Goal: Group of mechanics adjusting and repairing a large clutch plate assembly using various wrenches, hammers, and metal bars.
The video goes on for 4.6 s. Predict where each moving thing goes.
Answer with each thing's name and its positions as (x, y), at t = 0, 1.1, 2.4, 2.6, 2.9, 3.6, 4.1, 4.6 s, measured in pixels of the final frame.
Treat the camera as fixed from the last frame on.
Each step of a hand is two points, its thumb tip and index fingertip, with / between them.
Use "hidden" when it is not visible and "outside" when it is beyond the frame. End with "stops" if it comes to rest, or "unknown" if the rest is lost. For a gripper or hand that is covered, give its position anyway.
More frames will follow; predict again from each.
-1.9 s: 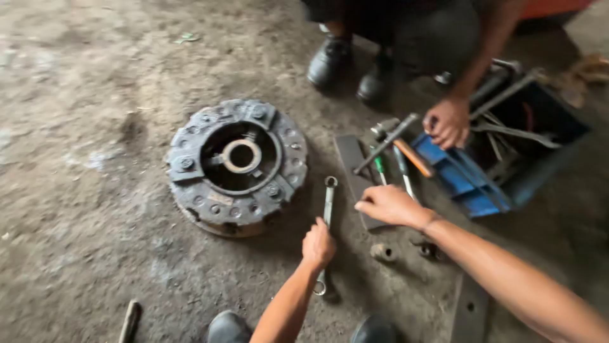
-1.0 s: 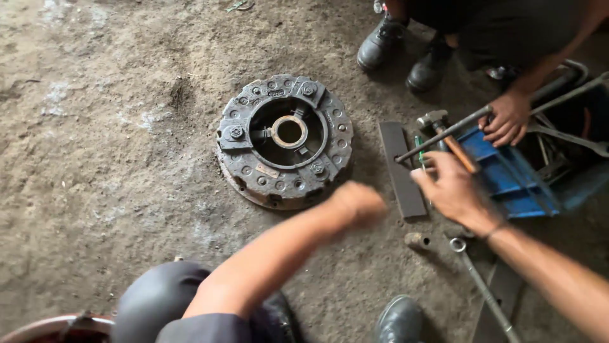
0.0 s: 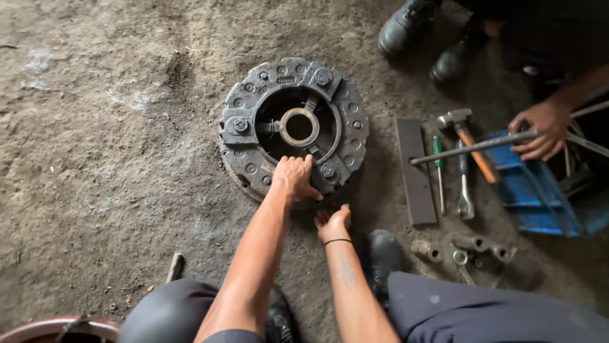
round clutch pressure plate: (294, 131) (297, 148) (308, 30) (306, 25) (301, 19) (303, 17) (304, 17) (303, 27)
left hand: (321, 200)/(305, 163) (327, 212)/(304, 181) outside outside outside outside outside outside
right hand: (344, 205)/(329, 206) (447, 156)/(443, 162) outside/(370, 9) outside outside outside outside outside

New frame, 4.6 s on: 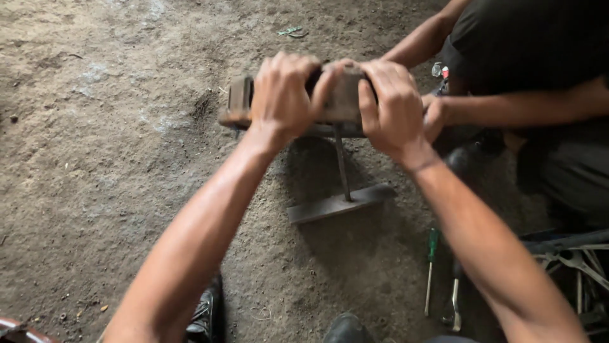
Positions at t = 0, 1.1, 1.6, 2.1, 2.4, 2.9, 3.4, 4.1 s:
round clutch pressure plate: (319, 100) (330, 214) (330, 211) (326, 220) (328, 211) (331, 209) (330, 203) (313, 195)
left hand: (337, 67)/(315, 68) (303, 273)/(290, 242) (285, 245)/(255, 220) (288, 230)/(255, 216) (291, 227)/(255, 212) (278, 191)/(254, 174) (284, 185)/(268, 166) (268, 173)/(255, 156)
right hand: (362, 85)/(364, 66) (357, 291)/(370, 263) (370, 257)/(390, 235) (374, 238)/(389, 227) (373, 235)/(387, 225) (380, 231)/(390, 222) (378, 230)/(395, 226) (371, 308)/(388, 297)

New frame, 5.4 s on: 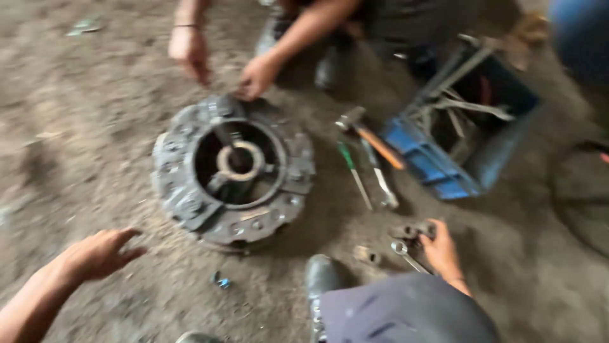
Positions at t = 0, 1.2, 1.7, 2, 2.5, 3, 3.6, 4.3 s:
cylindrical steel spacer: (426, 230) (270, 194) (270, 194) (270, 194) (270, 194) (273, 200) (277, 211) (274, 180)
cylindrical steel spacer: (403, 232) (403, 232) (403, 232) (403, 232) (402, 204) (217, 189) (160, 112) (156, 108)
left hand: (146, 252)/(140, 235) (134, 255)/(127, 238) (125, 248)/(123, 229) unknown
right hand: (422, 234)/(432, 220) (291, 219)/(301, 182) (411, 283)/(429, 268) (402, 259)/(423, 245) (390, 203)/(406, 195) (223, 204)/(223, 177) (277, 215)/(275, 190) (385, 238)/(389, 225)

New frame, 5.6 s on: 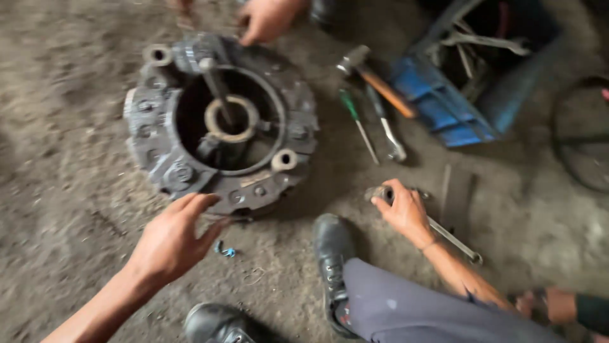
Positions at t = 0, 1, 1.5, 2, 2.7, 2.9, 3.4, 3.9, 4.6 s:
silver ring wrench: (447, 235) (451, 230) (373, 245) stops
flat steel bar with a hole: (465, 237) (465, 237) (450, 224) (506, 235) (563, 199) (544, 131) (73, 198) (100, 261) (166, 111)
left hand: (225, 226)/(215, 200) (199, 225)/(190, 201) (233, 236)/(233, 207) (320, 229)/(335, 215) (488, 215)/(483, 217) (456, 158)/(454, 162) (71, 130)/(123, 102) (84, 161)/(151, 118) outside/(71, 23)
right hand: (372, 201)/(383, 185) (433, 242)/(457, 244) (416, 240)/(445, 236) (444, 249)/(474, 246) (465, 256)/(514, 243) (447, 217)/(516, 173) (325, 220)/(252, 222) (273, 243)/(247, 234) (268, 140)/(270, 157)

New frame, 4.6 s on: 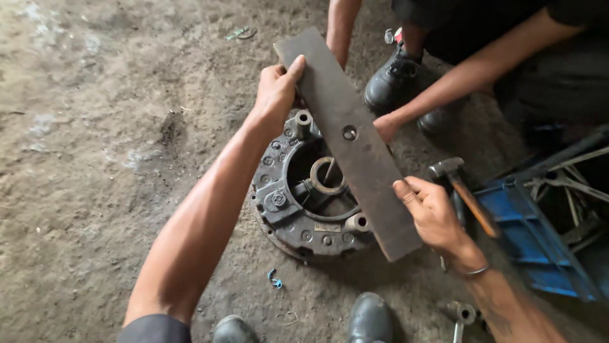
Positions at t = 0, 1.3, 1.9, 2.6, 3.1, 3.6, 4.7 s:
flat steel bar with a hole: (349, 139) (335, 175) (335, 176) (334, 179) (337, 181) (335, 179) (333, 171)
left hand: (301, 59)/(309, 79) (303, 119)/(282, 108) (301, 111)/(309, 116) (296, 112)/(308, 117) (298, 114)/(312, 118) (300, 113)/(311, 118) (286, 139)/(289, 139)
right hand: (396, 186)/(388, 201) (372, 211)/(382, 194) (348, 251)/(353, 240) (356, 252)/(355, 244) (351, 254)/(351, 247) (357, 254)/(361, 244) (465, 323)/(487, 312)

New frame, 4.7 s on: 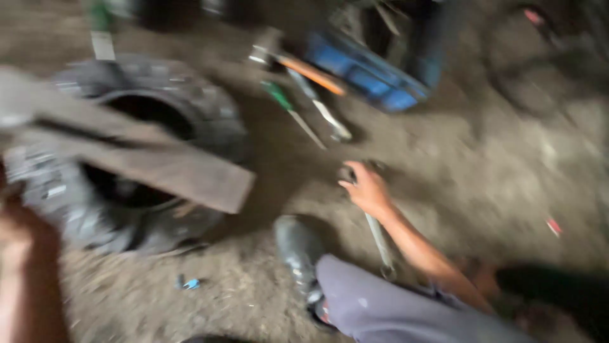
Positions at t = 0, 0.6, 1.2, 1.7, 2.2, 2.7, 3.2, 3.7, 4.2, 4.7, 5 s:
cylindrical steel spacer: (348, 175) outside (96, 153) stops
small dark nut: (360, 168) (360, 168) (360, 168) (360, 168) (361, 161) (16, 131) outside outside outside outside outside
small dark nut: (370, 170) (370, 170) (370, 170) (370, 170) (368, 162) (30, 125) outside outside outside outside outside
left hand: (8, 177)/(19, 171) outside outside (2, 191)/(6, 186) outside outside outside outside outside outside outside
right hand: (343, 183)/(351, 161) outside (348, 140)/(356, 118) (368, 167)/(371, 157) (360, 167)/(355, 151) (66, 143)/(2, 98) outside outside outside outside outside

